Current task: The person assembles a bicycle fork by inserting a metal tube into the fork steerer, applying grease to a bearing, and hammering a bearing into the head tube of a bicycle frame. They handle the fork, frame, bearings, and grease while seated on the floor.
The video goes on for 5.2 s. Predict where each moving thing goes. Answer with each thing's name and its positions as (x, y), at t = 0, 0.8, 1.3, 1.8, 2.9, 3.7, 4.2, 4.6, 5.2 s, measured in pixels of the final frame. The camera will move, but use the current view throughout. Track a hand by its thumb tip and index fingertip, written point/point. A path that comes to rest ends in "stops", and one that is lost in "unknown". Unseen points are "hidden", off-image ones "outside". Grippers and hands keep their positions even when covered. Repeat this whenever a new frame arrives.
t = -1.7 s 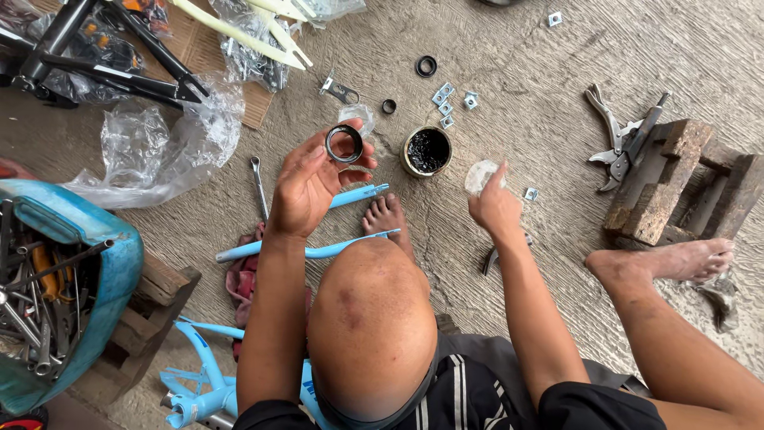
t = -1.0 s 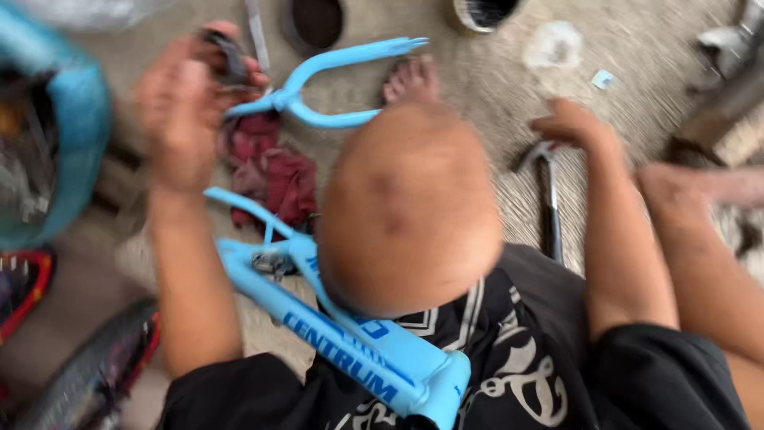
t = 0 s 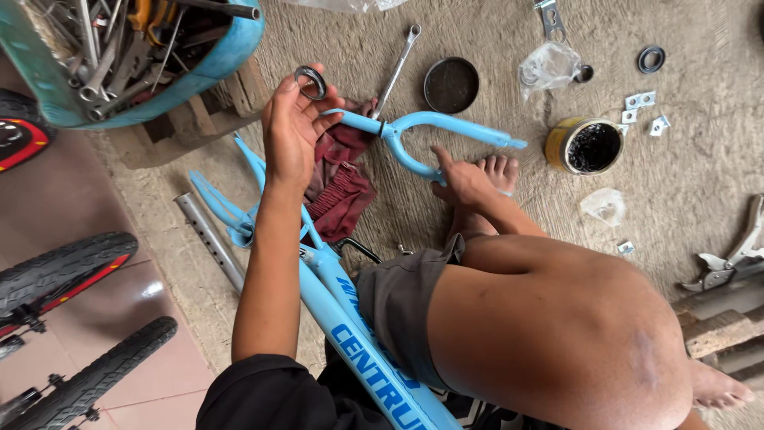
light blue bicycle fork: (392, 130) (517, 106) (510, 132) (500, 130) (484, 116) (432, 106) (446, 108) (489, 131) (516, 122)
black headset cup ring: (309, 82) (373, 81) (441, 103) (442, 99) (404, 82) hidden hidden hidden hidden
small clear plastic bag: (549, 68) (549, 68) (549, 68) (549, 68) (524, 118) (500, 123) (505, 125) (501, 131) (540, 132)
left hand: (289, 69)/(321, 56) (349, 45)/(384, 53) (442, 60)/(465, 84) (457, 83)/(472, 61) (442, 86)/(451, 67) (391, 77)/(403, 56) (409, 81)/(420, 61) (458, 107)/(467, 85) (497, 102)/(500, 92)
right hand: (441, 193)/(438, 142) (501, 180)/(503, 174) (502, 203)/(501, 185) (503, 188)/(499, 174) (502, 138)/(516, 123) (497, 133)/(497, 131) (493, 134)/(496, 135) (500, 155)/(505, 153) (664, 109)/(648, 97)

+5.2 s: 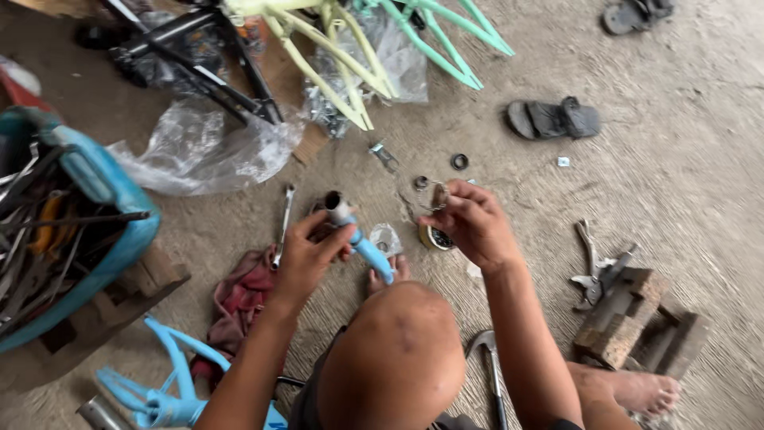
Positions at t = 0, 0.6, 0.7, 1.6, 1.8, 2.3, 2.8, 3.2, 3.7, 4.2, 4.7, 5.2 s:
light blue bicycle fork: (358, 239) (371, 243) (375, 246) (381, 245) (382, 245) (382, 247) (383, 247) (382, 247) (385, 245) (387, 246) (385, 248) (378, 243)
black headset cup ring: hidden (340, 234) (344, 235) (354, 241) (355, 241) (356, 241) (358, 241) (358, 243) (364, 247) (367, 249) (368, 251) (357, 252)
silver ball bearing ring: (421, 198) (421, 207) (418, 209) (395, 206) (393, 207) (399, 193) (392, 211) (392, 217) (414, 207) (408, 217) (402, 226) (384, 238)
left hand: (350, 228)/(352, 220) (371, 230)/(372, 221) (376, 232)/(375, 218) (387, 239)/(384, 214) (389, 241)/(387, 217) (391, 241)/(385, 214) (392, 241)/(388, 216) (391, 245)/(387, 215) (395, 249)/(391, 217) (398, 249)/(394, 218) (399, 250)/(393, 217) (387, 260)/(376, 216)
right hand: (453, 201)/(443, 196) (436, 211)/(427, 205) (433, 209)/(424, 205) (397, 201)/(391, 188) (395, 201)/(388, 187) (407, 202)/(409, 192) (402, 229)/(400, 216) (397, 237)/(398, 226) (412, 227)/(421, 221) (409, 216)/(413, 205) (401, 210)/(400, 198) (396, 241)/(395, 206)

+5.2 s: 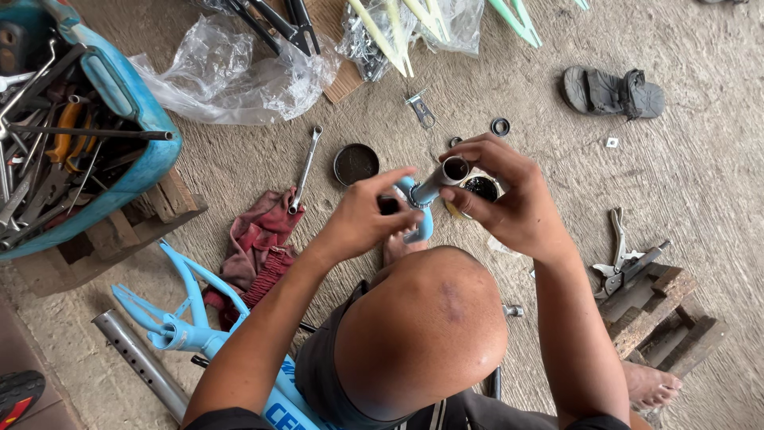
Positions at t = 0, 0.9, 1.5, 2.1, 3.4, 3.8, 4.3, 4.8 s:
black headset cup ring: (388, 205) (383, 197) (375, 191) (359, 165) (435, 149) (441, 149) stops
left hand: (420, 218)/(412, 171) (407, 206)/(409, 175) (372, 169)/(395, 163) (349, 153)/(368, 130) (447, 175)/(456, 82) (452, 174)/(464, 81) (454, 174)/(467, 84) (461, 162)/(461, 106)
right hand: (440, 199)/(444, 161) (441, 190)/(443, 155) (438, 190)/(437, 155) (418, 189)/(419, 152) (411, 190)/(414, 157) (412, 192)/(413, 172) (411, 189)/(415, 171) (411, 188)/(418, 150)

